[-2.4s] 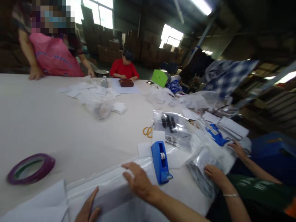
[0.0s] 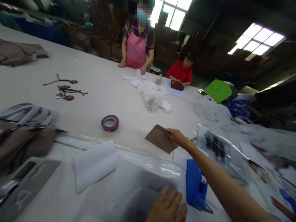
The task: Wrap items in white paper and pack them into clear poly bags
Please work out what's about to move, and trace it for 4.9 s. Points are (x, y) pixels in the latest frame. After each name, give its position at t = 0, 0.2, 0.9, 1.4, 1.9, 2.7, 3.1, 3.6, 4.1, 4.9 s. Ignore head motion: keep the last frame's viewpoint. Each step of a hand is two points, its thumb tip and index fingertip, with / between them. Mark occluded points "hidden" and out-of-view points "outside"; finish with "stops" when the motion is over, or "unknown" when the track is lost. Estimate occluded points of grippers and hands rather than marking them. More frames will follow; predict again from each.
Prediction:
brown cardboard piece: (161, 139) (156, 152) (146, 174) (147, 174) (147, 174) hidden hidden hidden hidden hidden
white paper sheet: (96, 163) (96, 163) (96, 163) (96, 163) (96, 163) (94, 164) (94, 166) (95, 165) (90, 170) outside
left hand: (184, 210)/(184, 200) (157, 187)/(155, 169) (150, 196)/(151, 184) (110, 177)/(113, 160) (103, 180)/(107, 163) (100, 177)/(104, 166) (84, 169)/(88, 152) (84, 168)/(86, 150) (75, 168)/(81, 163) outside
right hand: (167, 134)/(165, 136) (160, 146)/(158, 148) (150, 178)/(150, 181) (156, 170)/(153, 169) (146, 192)/(143, 187) (110, 187)/(106, 179) (114, 167)/(104, 147) (114, 165)/(103, 144) (110, 156)/(98, 151) (196, 209)/(195, 206)

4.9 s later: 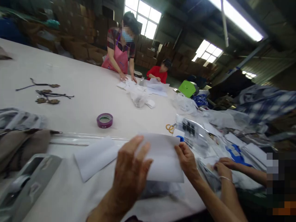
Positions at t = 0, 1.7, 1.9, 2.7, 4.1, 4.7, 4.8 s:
clear printed poly bag: (193, 133) (193, 133) (189, 129) (173, 119) (145, 127) (150, 129) (150, 129)
right hand: (175, 147)/(175, 150) (180, 126)/(179, 128) (179, 124)/(181, 126) (160, 115)/(162, 115) (146, 141)/(143, 129) (144, 132)/(146, 132) (143, 134)/(146, 132)

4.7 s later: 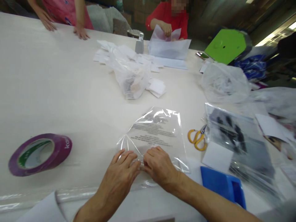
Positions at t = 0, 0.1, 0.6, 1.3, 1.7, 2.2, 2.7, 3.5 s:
clear printed poly bag: (155, 141) (156, 142) (155, 144) (139, 147) (136, 145) (137, 144) (146, 180) (151, 188)
left hand: (136, 168)/(141, 165) (135, 167)/(139, 167) (129, 168)/(133, 172) (100, 172)/(102, 164) (104, 167)/(106, 167) (113, 193)/(111, 191) outside outside
right hand: (141, 164)/(146, 165) (140, 167)/(146, 165) (141, 167)/(144, 168) (172, 164)/(172, 170) (174, 159)/(179, 159) (173, 172)/(176, 167) (170, 209)/(174, 207) outside

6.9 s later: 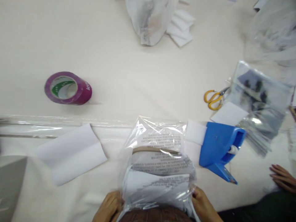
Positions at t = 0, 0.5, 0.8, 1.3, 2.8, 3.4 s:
tissue-wrapped item: (158, 180) (158, 198) outside outside hidden outside
clear printed poly bag: (157, 165) (163, 205) hidden hidden hidden outside
white paper sheet: (157, 187) outside hidden hidden hidden hidden
left hand: (119, 208)/(119, 212) outside unknown
right hand: (180, 193)/(178, 195) outside unknown

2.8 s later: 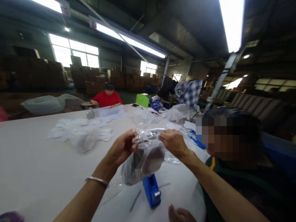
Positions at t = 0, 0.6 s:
tissue-wrapped item: (143, 162) (175, 158)
clear printed poly bag: (143, 154) (174, 156)
left hand: (136, 133)/(133, 137) (167, 152)/(165, 156)
right hand: (160, 137)/(161, 140) (187, 153)/(183, 154)

